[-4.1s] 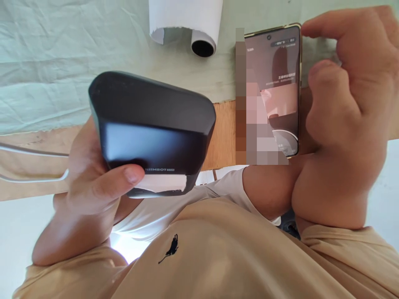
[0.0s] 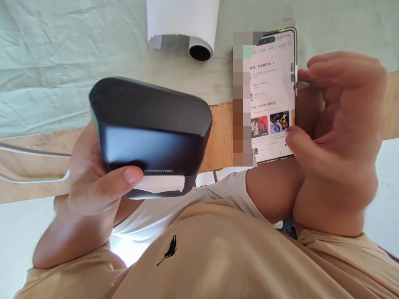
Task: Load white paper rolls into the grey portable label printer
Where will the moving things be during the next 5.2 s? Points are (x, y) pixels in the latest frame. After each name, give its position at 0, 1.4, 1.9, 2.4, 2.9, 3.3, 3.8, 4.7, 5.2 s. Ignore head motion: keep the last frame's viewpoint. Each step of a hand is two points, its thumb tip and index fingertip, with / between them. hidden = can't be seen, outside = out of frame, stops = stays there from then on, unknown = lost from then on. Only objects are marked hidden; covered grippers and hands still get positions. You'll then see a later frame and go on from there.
grey portable label printer: hidden (153, 136) (132, 119) stops

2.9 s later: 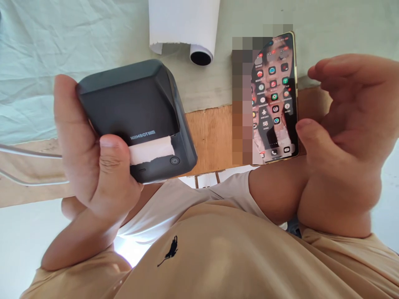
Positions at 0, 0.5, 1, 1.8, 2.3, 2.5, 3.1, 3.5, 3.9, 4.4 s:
left hand: (87, 129)/(46, 60) (109, 137)/(64, 69) (108, 144)/(61, 61) (108, 136)/(65, 68) (110, 140)/(66, 63) (109, 141)/(66, 62) (111, 142)/(66, 62) (109, 142)/(64, 73) (107, 143)/(64, 78) (106, 144)/(64, 78)

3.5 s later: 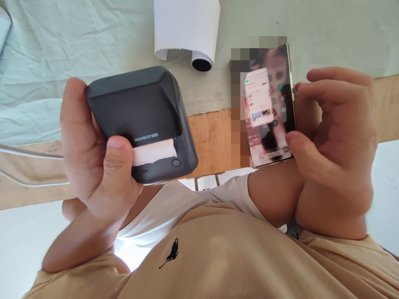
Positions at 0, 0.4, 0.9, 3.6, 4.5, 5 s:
grey portable label printer: (143, 125) (142, 125) (142, 124) (155, 133) (143, 154) (153, 142)
thicker white paper roll: hidden hidden hidden hidden (148, 152) (159, 142)
right hand: (284, 140)/(288, 90) (285, 132)/(278, 92) (282, 133)/(289, 84) (160, 173)/(162, 57) unknown

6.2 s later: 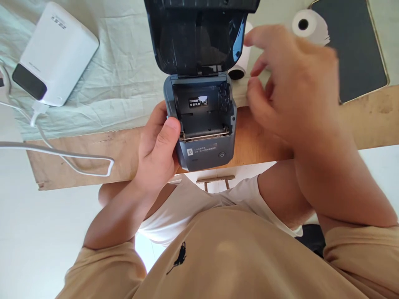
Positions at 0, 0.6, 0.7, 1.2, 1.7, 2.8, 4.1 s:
grey portable label printer: (202, 116) (202, 118) (202, 118) (201, 118) (202, 119) (207, 125) (210, 123)
thin white paper roll with black core: (241, 60) (259, 104) (258, 106) (288, 92) (266, 98) (221, 114) hidden
right hand: (260, 86)/(238, 45) (257, 114)/(261, 93) (256, 119)/(254, 93) (262, 104)/(279, 92) (265, 112)/(258, 77) (227, 113)/(213, 113) (263, 116)/(251, 54)

